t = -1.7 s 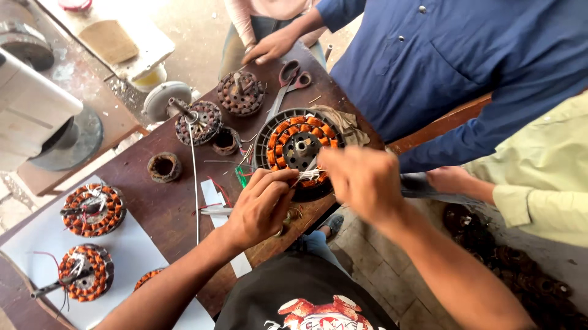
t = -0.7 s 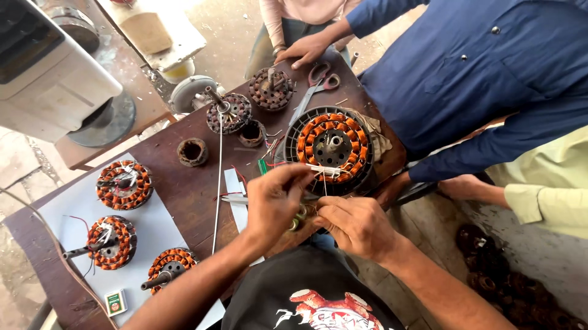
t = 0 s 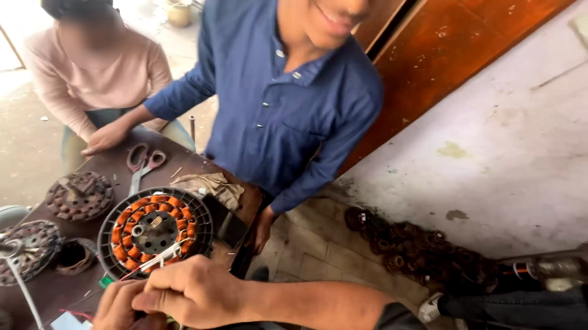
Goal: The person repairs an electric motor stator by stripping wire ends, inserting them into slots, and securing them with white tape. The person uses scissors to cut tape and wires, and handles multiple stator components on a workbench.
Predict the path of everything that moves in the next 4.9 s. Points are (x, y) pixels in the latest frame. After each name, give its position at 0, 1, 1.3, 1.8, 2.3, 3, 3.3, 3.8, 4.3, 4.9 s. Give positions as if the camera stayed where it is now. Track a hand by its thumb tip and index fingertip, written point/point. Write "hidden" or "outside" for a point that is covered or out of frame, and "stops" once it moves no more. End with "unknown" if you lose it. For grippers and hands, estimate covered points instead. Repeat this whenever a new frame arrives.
green-handled scissors: hidden (174, 319) (199, 317) (254, 311) (197, 262) (232, 312) (187, 326) outside stops
orange-coil stator in black round housing: (154, 233) (174, 226) (180, 227) (186, 223) (187, 214) (179, 248) stops
white tying string: (147, 266) (195, 244) (194, 243) (198, 250) (197, 268) outside stops
left hand: (160, 292)/(154, 277) (166, 270)/(159, 268) (177, 276)/(162, 251) (170, 260)/(168, 253) (174, 265)/(169, 265) outside (150, 323)/(156, 294) (129, 268)/(139, 256) (138, 266)/(148, 264) (175, 209)/(175, 205)
right hand: (145, 300)/(151, 300) (198, 315)/(187, 311) (192, 315)/(181, 306) (303, 299)/(247, 310) (244, 254)/(193, 275) outside/(205, 294) (195, 329)/(179, 306) (169, 279)/(164, 260) (191, 263)/(192, 263) unknown

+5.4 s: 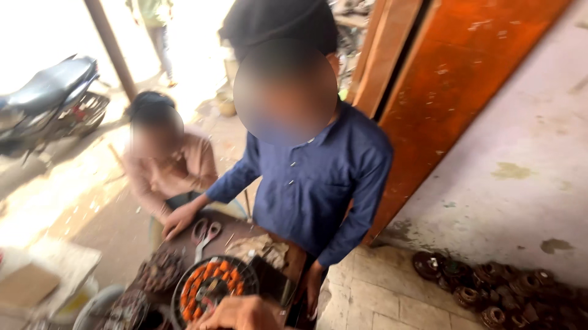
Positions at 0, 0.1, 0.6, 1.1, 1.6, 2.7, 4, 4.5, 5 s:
green-handled scissors: outside outside outside outside outside (268, 273) (255, 282) (272, 284) (308, 294)
left hand: (198, 306)/(205, 297) (200, 308)/(207, 298) (208, 292)/(216, 302) (221, 304)/(221, 304) outside (223, 252)/(227, 245) (211, 269)/(214, 258) (208, 266)/(209, 258) (205, 320)/(221, 297)
right hand: (205, 314)/(199, 306) (204, 307)/(198, 301) (221, 299)/(196, 285) (215, 300)/(216, 289) outside (287, 308)/(274, 257) (283, 316)/(264, 263) (290, 310)/(280, 263) (309, 321)/(306, 279)

